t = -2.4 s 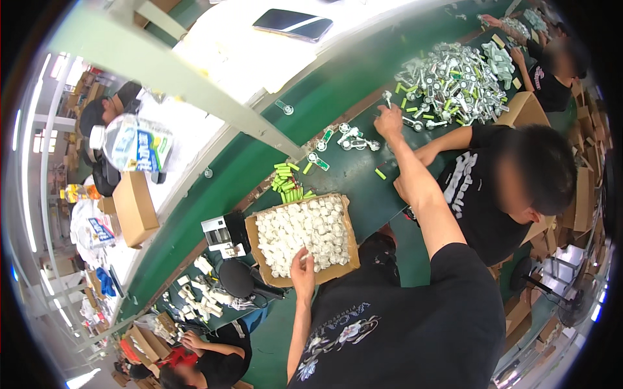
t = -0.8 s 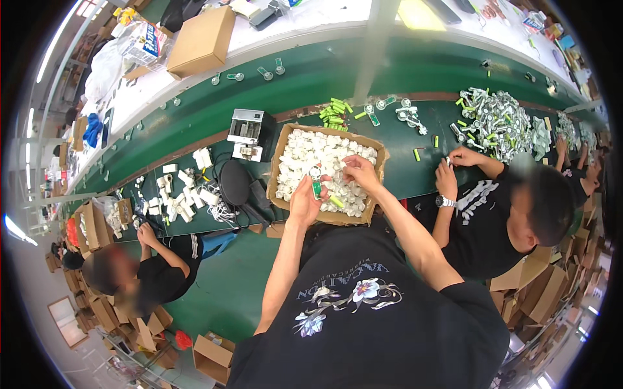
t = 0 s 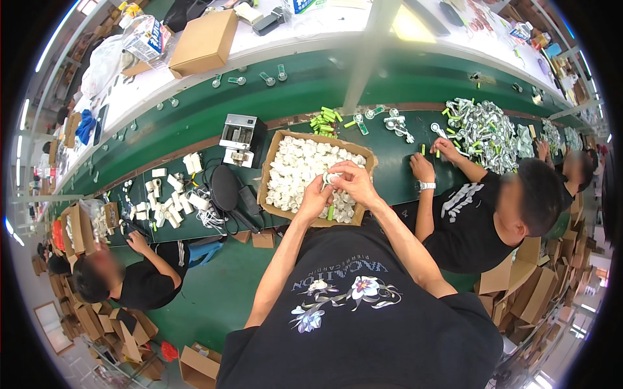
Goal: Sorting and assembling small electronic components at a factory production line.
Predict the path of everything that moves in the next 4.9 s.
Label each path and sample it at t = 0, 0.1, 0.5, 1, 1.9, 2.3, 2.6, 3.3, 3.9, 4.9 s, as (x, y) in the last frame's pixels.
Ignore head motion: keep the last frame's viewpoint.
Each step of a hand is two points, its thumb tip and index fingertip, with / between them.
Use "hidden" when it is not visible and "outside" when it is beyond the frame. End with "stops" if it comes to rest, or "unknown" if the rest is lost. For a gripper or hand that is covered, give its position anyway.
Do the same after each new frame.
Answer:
white round-headed circuit board assembly: hidden hidden hidden hidden hidden (420, 114) (357, 156) (304, 191) (322, 184) (331, 179)
left hand: (333, 184)/(334, 177) (333, 184)/(334, 178) (330, 185)/(326, 167) (336, 177)/(332, 187) (319, 191)/(312, 181) (325, 181)/(322, 174) (340, 158)/(334, 144) (306, 193)/(303, 183) (324, 187)/(323, 178) (333, 184)/(335, 174)
right hand: (333, 179)/(329, 173) (332, 180)/(330, 172) (331, 180)/(329, 170) (329, 185)/(328, 178) (434, 124)/(436, 123) (419, 118)/(424, 107) (363, 162)/(356, 146) (318, 183)/(322, 174) (336, 184)/(336, 178) (336, 179)/(335, 171)

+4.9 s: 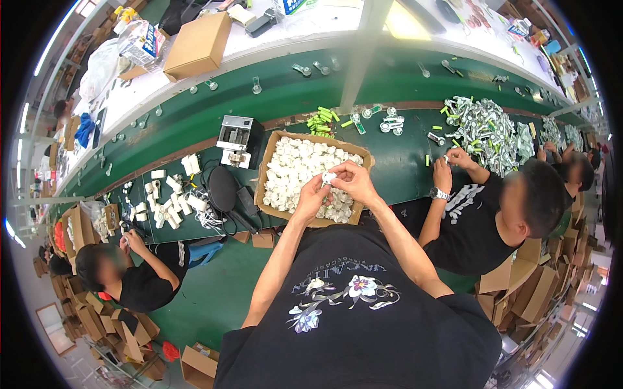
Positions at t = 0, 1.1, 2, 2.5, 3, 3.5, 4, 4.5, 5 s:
white round-headed circuit board assembly: (327, 180) (330, 182) (339, 172) hidden hidden hidden hidden hidden hidden
white round-headed circuit board assembly: hidden hidden hidden hidden (405, 121) (303, 175) (300, 181) (308, 177) (325, 173)
left hand: (330, 185)/(332, 174) (330, 183)/(333, 171) (327, 175)/(330, 168) (316, 191)/(310, 181) (330, 180)/(331, 177) (310, 180)/(302, 170) (302, 184)/(298, 168) (313, 175)/(311, 173) (327, 177)/(327, 167)
right hand: (332, 180)/(331, 171) (331, 179)/(332, 173) (340, 168)/(340, 162) (418, 121)/(422, 117) (405, 125)/(409, 121) (335, 186)/(335, 177) (320, 181)/(321, 170) (330, 181)/(332, 174) (343, 168)/(342, 160)

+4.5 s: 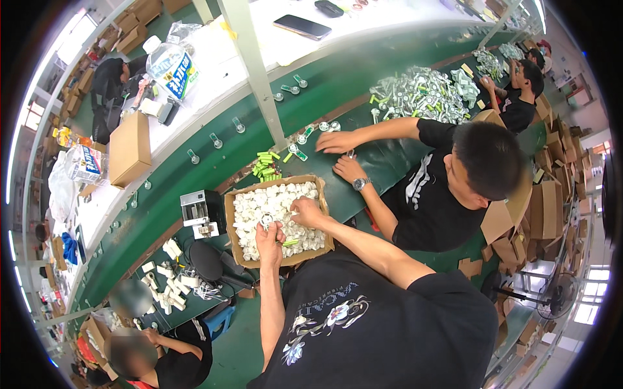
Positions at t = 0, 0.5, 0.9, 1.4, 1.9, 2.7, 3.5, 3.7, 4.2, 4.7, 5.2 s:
white round-headed circuit board assembly: (269, 224) (283, 213) (282, 216) (286, 217) (285, 222) hidden hidden hidden hidden hidden hidden
white round-headed circuit board assembly: hidden hidden hidden hidden hidden hidden (284, 204) (274, 238) (275, 241) (283, 228) (286, 224)
left hand: (272, 221)/(270, 219) (286, 216)/(283, 207) (288, 221)/(284, 208) (289, 221)/(284, 207) (288, 212)/(295, 218) (277, 236)/(269, 230) (286, 216)/(274, 201) (276, 235)/(274, 229) (276, 241)/(274, 235) (286, 231)/(285, 224) (291, 227)/(291, 220)
right hand: (293, 217)/(292, 209) (294, 204)/(291, 196) (286, 213)/(283, 209) (288, 213)/(287, 207) (288, 219)/(287, 216) (362, 120)/(369, 109) (286, 206)/(286, 197) (295, 214)/(292, 207) (284, 219)/(278, 211) (290, 225)/(285, 221) (290, 225)/(283, 218)

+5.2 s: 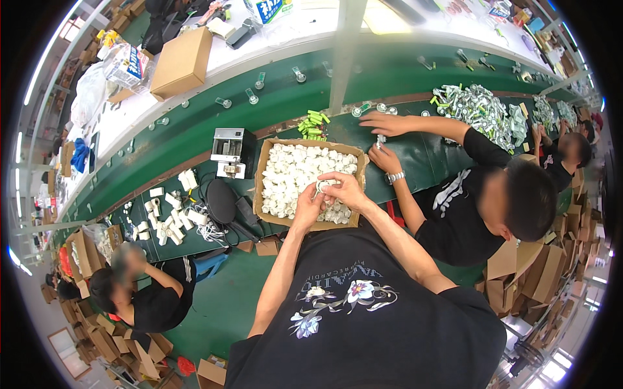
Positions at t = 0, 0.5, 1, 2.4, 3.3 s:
left hand: (323, 192)/(326, 184) (320, 191)/(320, 188) (319, 184)/(322, 189) (310, 197)/(299, 185) (299, 192)/(292, 174)
right hand: (324, 189)/(319, 180) (319, 192)/(320, 183) (324, 187)/(326, 176) (413, 119)/(417, 118) (328, 195)/(322, 187)

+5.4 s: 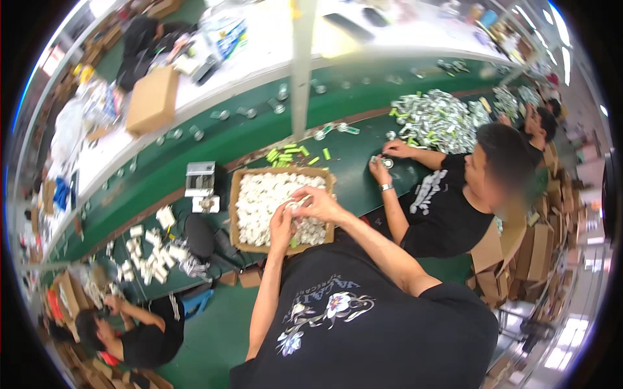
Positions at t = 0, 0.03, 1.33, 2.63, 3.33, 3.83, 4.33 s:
white round-headed circuit board assembly: (293, 205) (293, 204) (357, 104) hidden hidden hidden hidden
white round-headed circuit board assembly: hidden hidden (394, 134) (256, 231) (292, 198) (306, 196) (314, 197)
left hand: (289, 206)/(295, 200) (288, 207)/(294, 200) (295, 203)/(282, 191) (262, 229)/(251, 213) (282, 209)/(283, 205) (299, 211)/(297, 201) (295, 203)/(295, 197)
right hand: (295, 213)/(295, 197) (293, 214)/(294, 195) (367, 115)/(374, 115) (286, 225)/(283, 214) (301, 195)/(300, 190) (299, 205)/(296, 200) (301, 206)/(298, 201)

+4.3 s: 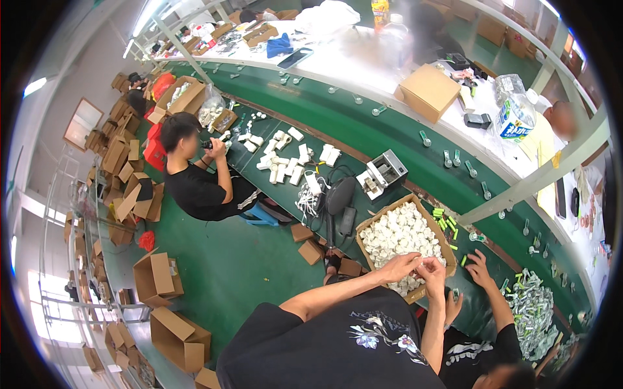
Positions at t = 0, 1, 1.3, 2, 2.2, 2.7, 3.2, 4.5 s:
white round-headed circuit board assembly: (419, 266) (408, 264) (417, 262) (421, 252) (480, 244) hidden hidden hidden
white round-headed circuit board assembly: hidden (505, 287) (505, 287) (505, 287) (505, 287) (497, 277) (473, 258) (414, 268)
left hand: (419, 259)/(421, 255) (416, 249)/(420, 258) (420, 256)/(420, 258) (434, 261)/(438, 246) (424, 252)/(425, 237) (398, 262)/(400, 253) (418, 253)/(419, 248) (405, 270)/(405, 268)
right hand: (419, 264)/(421, 260) (418, 265)/(422, 261) (419, 262)/(423, 256) (441, 260)/(445, 252) (498, 254)/(503, 255) (488, 280)/(492, 281) (459, 261)/(465, 259) (425, 265)/(422, 265)

